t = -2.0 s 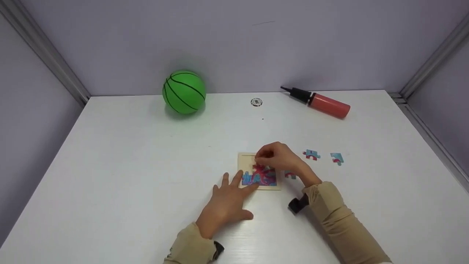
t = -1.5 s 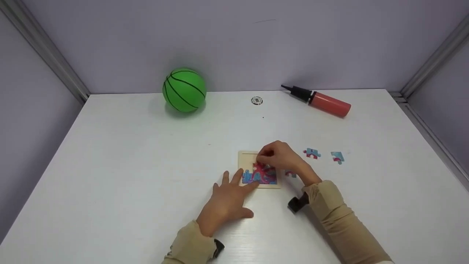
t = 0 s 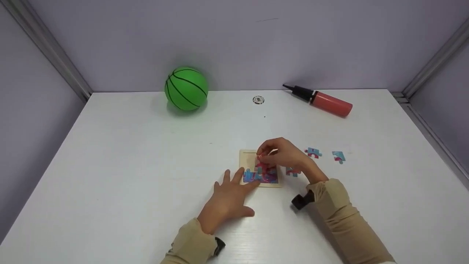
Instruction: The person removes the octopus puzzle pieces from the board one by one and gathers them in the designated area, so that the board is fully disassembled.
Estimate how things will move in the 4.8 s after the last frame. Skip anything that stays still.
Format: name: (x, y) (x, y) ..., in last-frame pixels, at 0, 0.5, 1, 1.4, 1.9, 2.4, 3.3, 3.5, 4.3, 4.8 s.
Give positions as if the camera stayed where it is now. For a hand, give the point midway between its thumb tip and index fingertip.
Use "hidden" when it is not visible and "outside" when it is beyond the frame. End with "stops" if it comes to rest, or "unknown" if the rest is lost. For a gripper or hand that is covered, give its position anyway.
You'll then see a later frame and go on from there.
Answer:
mostly red puzzle piece: (261, 161) (275, 159) (301, 161) (314, 164) (319, 174) stops
right hand: (259, 157) (274, 155) (298, 157) (312, 161) (316, 166) (316, 165) (313, 161) (305, 160) (270, 157) (265, 157)

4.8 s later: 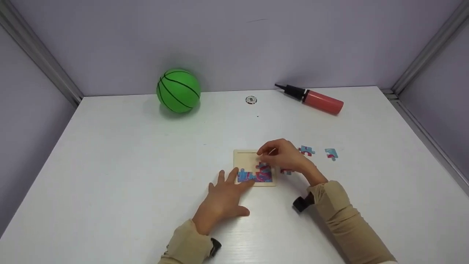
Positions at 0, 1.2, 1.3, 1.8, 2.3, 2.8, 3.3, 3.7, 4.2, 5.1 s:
blue and pink edge puzzle piece: (264, 166) (263, 168) (263, 167) (262, 167) (263, 159) (274, 158) (297, 160) (314, 161) (334, 165) (334, 171)
right hand: (259, 156) (259, 161) (260, 162) (260, 163) (263, 158) (275, 156) (296, 157) (314, 159) (333, 162) (333, 167)

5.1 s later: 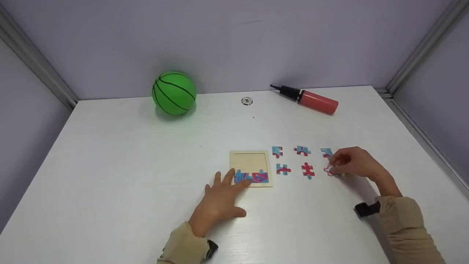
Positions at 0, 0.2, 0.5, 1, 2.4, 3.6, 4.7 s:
blue and purple corner puzzle piece: (239, 177) (239, 177) (239, 177) (239, 177) (239, 177) (240, 176) (240, 165)
right hand: (329, 166) (329, 167) (328, 165) (303, 159) (239, 163) (238, 169) (242, 157)

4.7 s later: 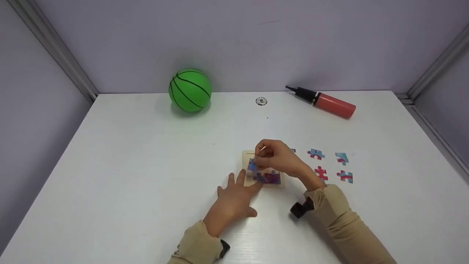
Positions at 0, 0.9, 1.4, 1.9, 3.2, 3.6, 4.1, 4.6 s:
blue and purple corner puzzle piece: (253, 165) (287, 171) (305, 182) (303, 193) stops
right hand: (255, 157) (289, 162) (305, 174) (301, 184) (294, 181) (277, 171) (260, 168) (259, 172)

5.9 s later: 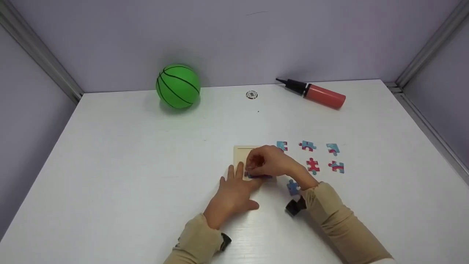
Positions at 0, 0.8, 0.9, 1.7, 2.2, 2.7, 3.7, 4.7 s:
blue, purple and red puzzle piece: (252, 175) (256, 163) (258, 164) (301, 169) (311, 180) (314, 185) (317, 189) (316, 189)
left hand: (261, 189) (262, 189) (263, 189) (262, 189) (262, 189) (262, 189) (262, 189) (251, 184)
right hand: (250, 168) (256, 161) (257, 162) (298, 166) (308, 177) (312, 183) (314, 183) (270, 165)

